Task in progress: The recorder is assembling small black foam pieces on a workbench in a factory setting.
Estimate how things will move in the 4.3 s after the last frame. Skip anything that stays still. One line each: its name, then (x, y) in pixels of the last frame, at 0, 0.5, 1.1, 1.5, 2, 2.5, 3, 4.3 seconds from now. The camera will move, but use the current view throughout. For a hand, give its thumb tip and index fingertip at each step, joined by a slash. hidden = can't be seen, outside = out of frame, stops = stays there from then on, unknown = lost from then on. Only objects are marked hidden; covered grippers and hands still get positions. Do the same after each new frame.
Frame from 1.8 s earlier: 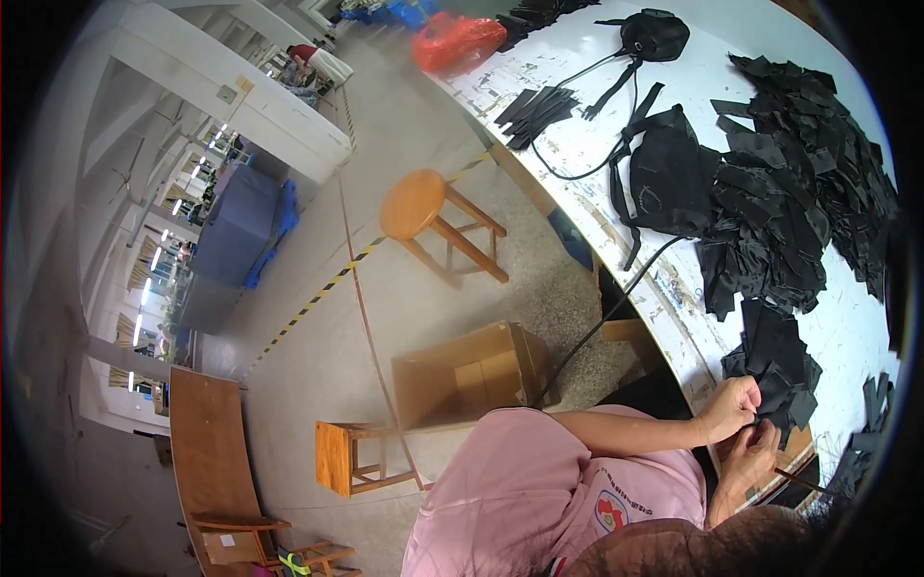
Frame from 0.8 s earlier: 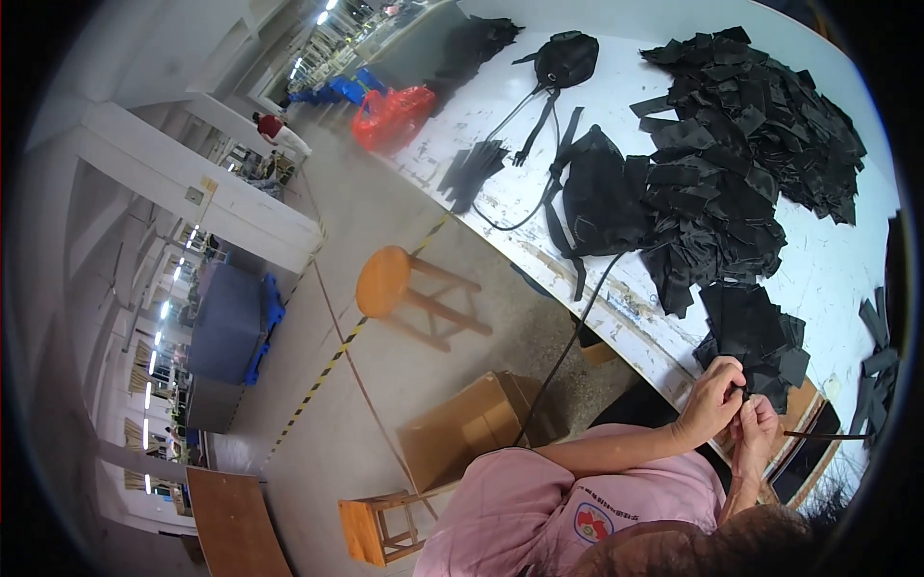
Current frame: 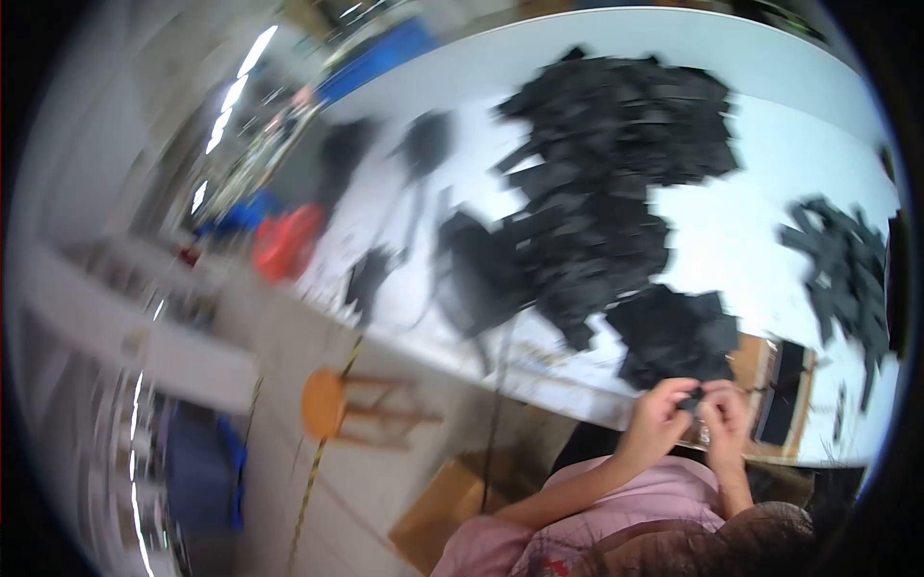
black fabric sleeve: (692, 398) (707, 418) (778, 366) (774, 370) (778, 363) (788, 369) (778, 364) hidden
left hand: (691, 410)/(698, 377) (695, 416)/(702, 395) (768, 350)/(784, 344) (772, 357)/(782, 326) (766, 367)/(774, 354) (797, 377)/(801, 364) (776, 330)/(780, 328) (695, 406)/(706, 407)
right hand: (707, 403)/(710, 407) (722, 411)/(717, 422) (796, 360)/(783, 382) (792, 360)/(780, 369) (769, 391)/(782, 389) (765, 392)/(773, 395) (770, 391)/(783, 392) (728, 396)/(711, 392)

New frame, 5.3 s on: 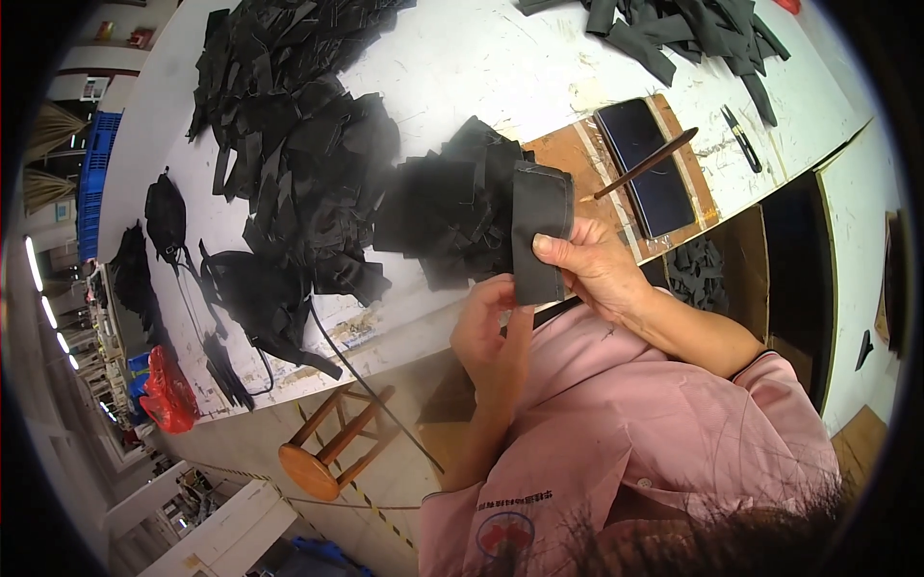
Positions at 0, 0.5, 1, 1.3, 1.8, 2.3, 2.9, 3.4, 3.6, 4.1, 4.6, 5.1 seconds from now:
black fabric sleeve: (541, 234) (542, 222) (559, 216) (556, 215) (559, 215) (553, 218) (520, 233) (523, 232) (521, 234) (527, 230) (548, 277) (582, 274)
left hand: (530, 306)/(515, 286) (527, 292)/(521, 276) (538, 288)/(530, 271) (539, 285)/(530, 269) (534, 281)/(532, 269) (520, 279)/(514, 271) (533, 280)/(527, 281) (539, 279)/(534, 277) (528, 274)/(524, 269) (531, 272)/(515, 244) (536, 301)/(513, 259) (563, 270)/(567, 250)
right hand: (541, 242)/(531, 247) (539, 239)/(531, 248) (544, 235)/(540, 246) (545, 232)/(541, 246) (548, 234)/(542, 254) (547, 234)/(545, 260) (546, 274)/(547, 266) (551, 274)/(550, 258) (551, 271)/(550, 259) (550, 258)/(547, 250) (553, 259)/(560, 275) (592, 258)/(601, 259)

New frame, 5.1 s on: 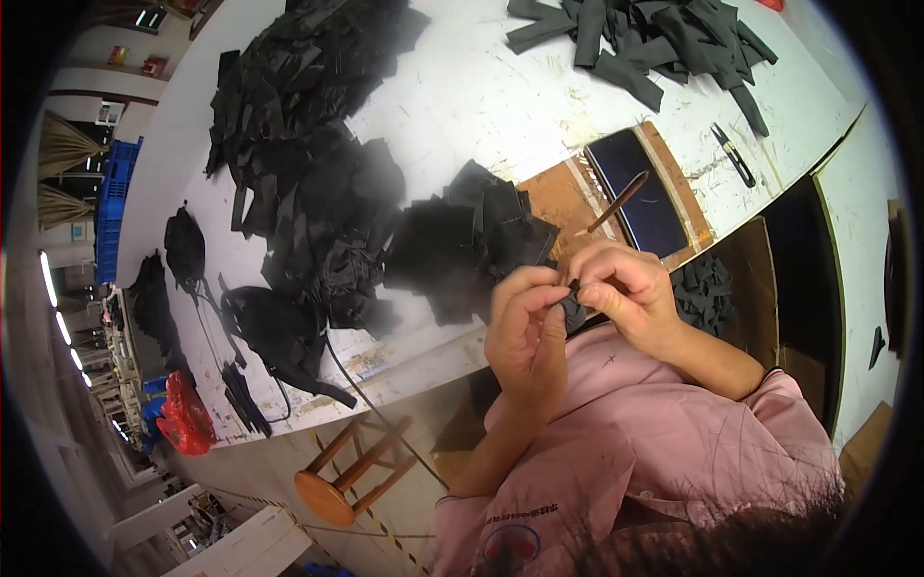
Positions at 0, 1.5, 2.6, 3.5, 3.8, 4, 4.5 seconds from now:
black fabric sleeve: (572, 307) (622, 209) (541, 242) (544, 243) (580, 219) (599, 209) (590, 210)
left hand: (555, 304)/(556, 286) (603, 211)/(607, 190) (536, 248)/(524, 226) (524, 242)/(514, 217) (562, 226)/(538, 175) (601, 206)/(598, 186) (618, 203)/(614, 186)
right hand: (580, 293)/(590, 292) (636, 224)/(626, 185) (620, 224)/(671, 163) (658, 226)/(699, 180) (637, 242)/(648, 194) (615, 251)/(617, 188) (612, 233)/(621, 209)

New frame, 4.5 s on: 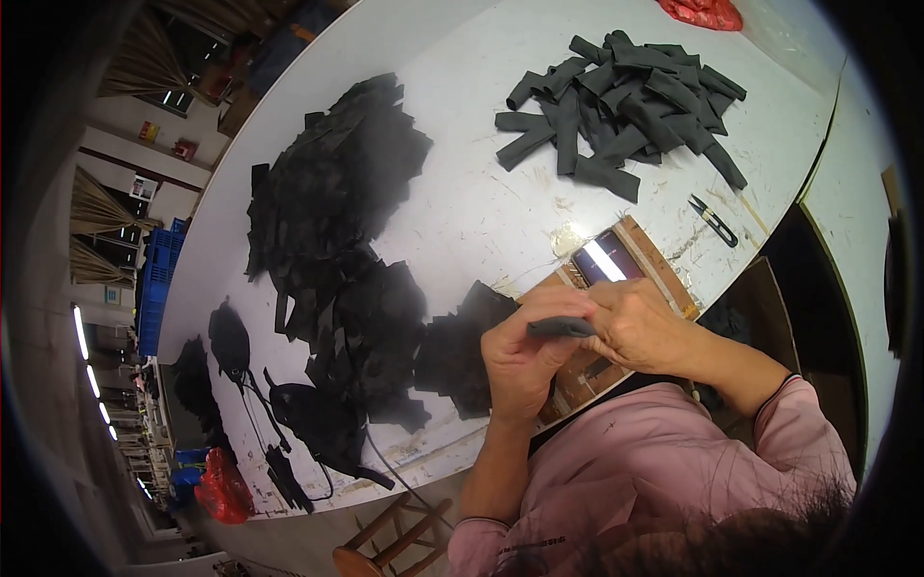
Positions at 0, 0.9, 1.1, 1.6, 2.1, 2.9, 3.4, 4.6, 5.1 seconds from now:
black fabric sleeve: (560, 327) (579, 324) (546, 327) (555, 330) hidden hidden hidden hidden hidden
black fabric sleeve: hidden hidden hidden hidden (528, 341) (561, 391) (562, 393) (528, 425) (529, 415)
left hand: (576, 324)/(572, 310) (566, 329)/(567, 309) (493, 349)/(513, 330) (530, 328)/(532, 314) (551, 351)/(529, 338) (528, 421)/(525, 403) (553, 404)/(551, 403) (535, 422)/(527, 416) (525, 415)/(520, 411)
right hand: (586, 338)/(591, 318) (584, 336)/(591, 316) (580, 336)/(595, 314) (582, 346)/(602, 328) (639, 315)/(622, 343) (550, 388)/(554, 385) (558, 393)/(567, 386) (542, 434)/(539, 407) (545, 410)/(541, 401)

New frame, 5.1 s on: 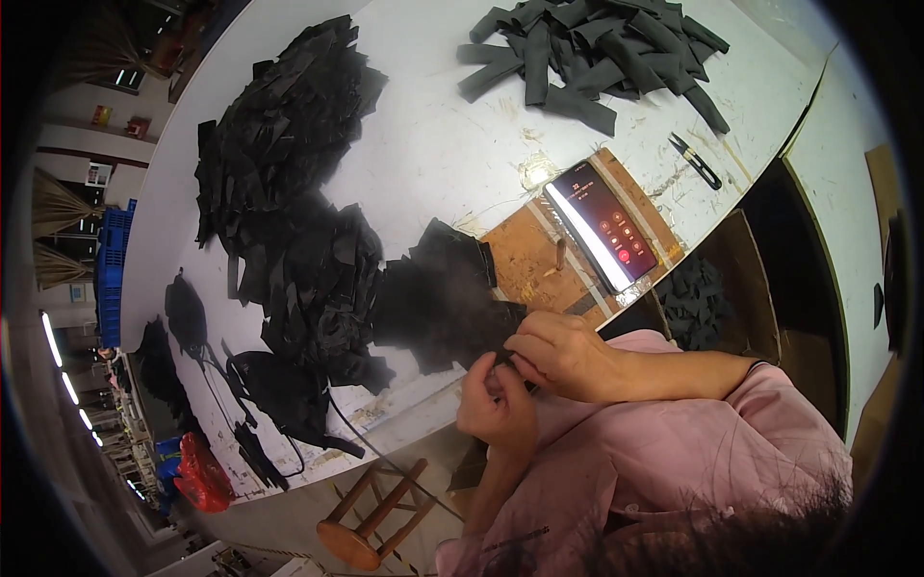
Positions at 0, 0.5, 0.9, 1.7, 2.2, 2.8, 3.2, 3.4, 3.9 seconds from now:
black fabric sleeve: (505, 366) (503, 361) (504, 352) (519, 353) (544, 389) (540, 250) (552, 257) (548, 259) (530, 251)
left hand: (500, 366)/(494, 362) (502, 369)/(489, 352) (493, 363)/(475, 342) (513, 358)/(504, 341) (523, 380)/(518, 346) (503, 235)/(520, 203) (542, 268)/(535, 233) (544, 269)/(532, 228) (530, 276)/(519, 262)
right hand: (523, 360)/(518, 350) (515, 351)/(513, 355) (511, 344)/(513, 354) (534, 351)/(536, 344) (551, 371)/(554, 368) (553, 215)/(563, 245) (536, 232)/(552, 250) (550, 234)/(556, 253) (563, 279)/(582, 249)

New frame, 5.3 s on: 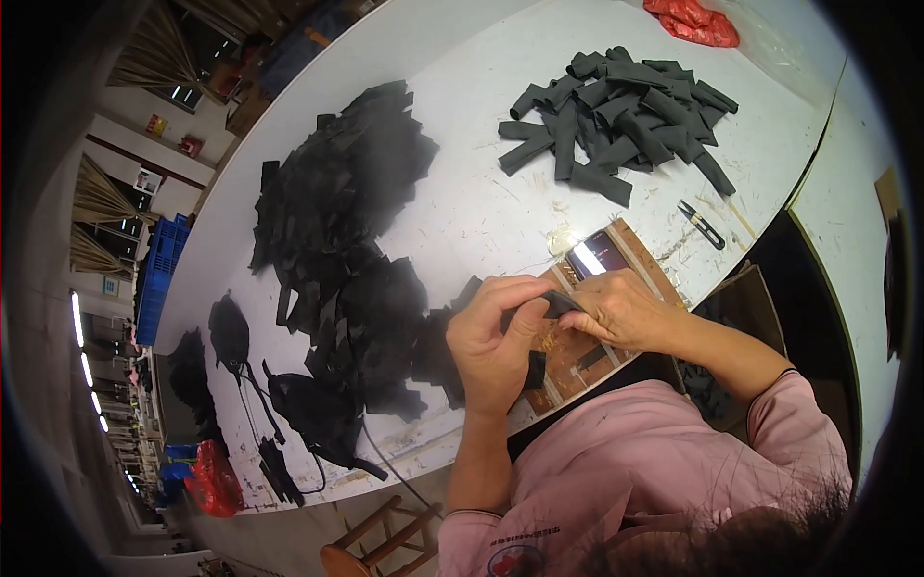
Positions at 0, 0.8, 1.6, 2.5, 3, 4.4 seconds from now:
black fabric sleeve: hidden (499, 339) (525, 366) (522, 344) (511, 333) (548, 362)
left hand: (539, 302)/(540, 288) (513, 351)/(495, 342) (524, 375)/(519, 368) (515, 365)/(500, 353) (528, 366)/(505, 349) (560, 392)/(546, 367)
right hand: (565, 324)/(584, 313) (611, 295)/(607, 324) (531, 383)/(534, 363) (546, 362)/(545, 355) (547, 363)/(544, 354) (568, 369)/(569, 373)

